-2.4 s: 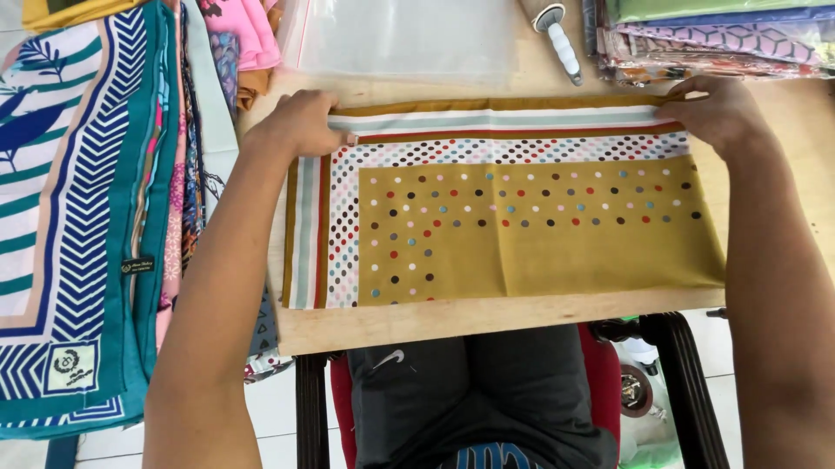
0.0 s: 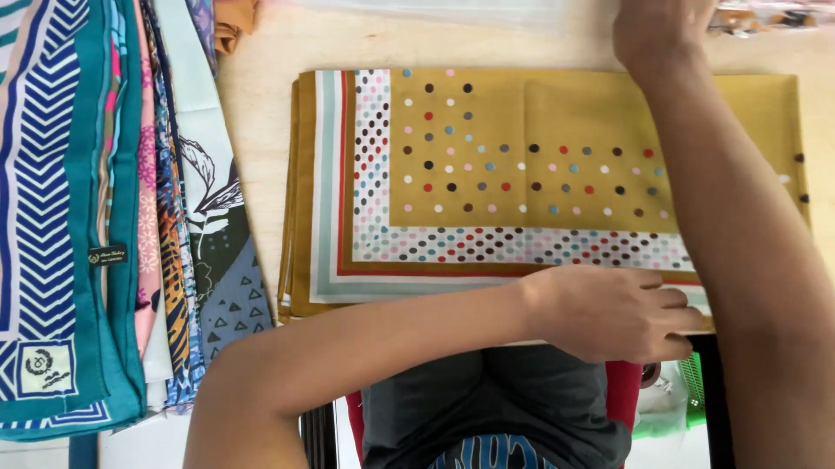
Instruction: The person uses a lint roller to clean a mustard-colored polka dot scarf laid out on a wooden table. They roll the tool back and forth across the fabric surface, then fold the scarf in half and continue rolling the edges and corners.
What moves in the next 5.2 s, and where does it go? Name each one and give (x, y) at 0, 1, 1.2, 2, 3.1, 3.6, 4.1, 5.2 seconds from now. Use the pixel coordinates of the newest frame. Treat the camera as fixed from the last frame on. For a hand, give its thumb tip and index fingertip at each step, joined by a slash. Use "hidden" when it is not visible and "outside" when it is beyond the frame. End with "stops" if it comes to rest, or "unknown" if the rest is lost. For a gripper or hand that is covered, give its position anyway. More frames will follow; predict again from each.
lint roller: hidden (555, 82) (548, 166) (505, 113) (373, 68) (386, 129) (495, 125) (373, 284)
left hand: (661, 338)/(659, 343) (647, 316)/(637, 318) (643, 311)/(643, 322) (636, 318)/(639, 335) (640, 319)/(655, 329) (639, 323)/(666, 336) (431, 16)/outside (331, 86)/(325, 74)
right hand: (650, 0)/(649, 3) (635, 62)/(648, 116) (617, 100)/(630, 139) (577, 96)/(597, 144) (430, 42)/(453, 89) (434, 74)/(457, 104) (483, 108)/(506, 127) (428, 283)/(453, 256)

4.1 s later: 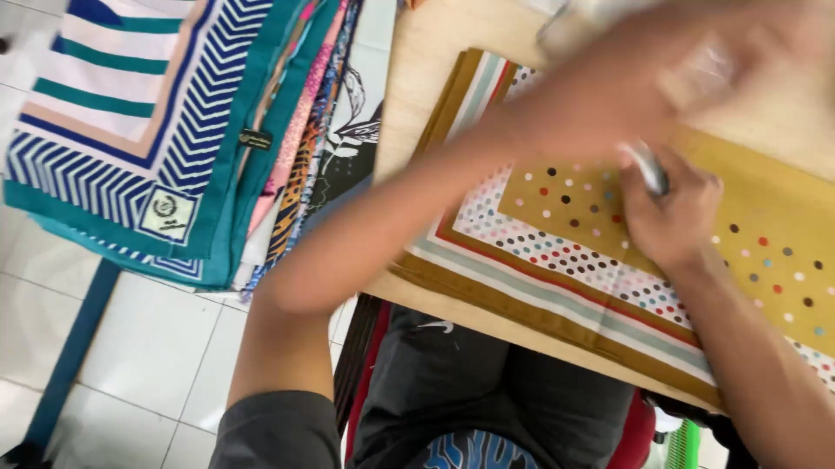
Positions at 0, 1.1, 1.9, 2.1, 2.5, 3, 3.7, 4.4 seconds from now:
lint roller: (633, 150) (474, 252) (483, 218) (495, 190) (495, 193) (479, 243) (519, 183) (576, 104)
left hand: (641, 29)/outside (498, 61)/(496, 49) (503, 59)/(501, 43) (504, 58)/(500, 43) (501, 59)/(496, 42) (502, 56)/(498, 41) (500, 58)/(498, 36) outside
right hand: (639, 128)/(650, 154) (522, 264)/(551, 251) (548, 235)/(566, 218) (551, 226)/(565, 218) (549, 220)/(559, 215) (539, 251)/(569, 237) (557, 206)/(593, 203) (613, 159)/(620, 159)

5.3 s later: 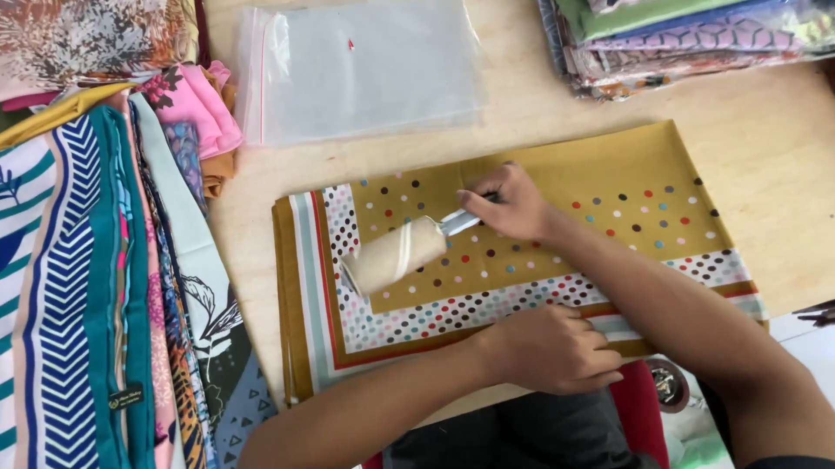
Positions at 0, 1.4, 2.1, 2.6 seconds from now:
lint roller: (412, 245) (438, 248) (441, 200) (453, 245)
right hand: (458, 196)/(477, 224) (485, 180)/(506, 208) (501, 148)/(521, 182) (494, 167)/(519, 189)

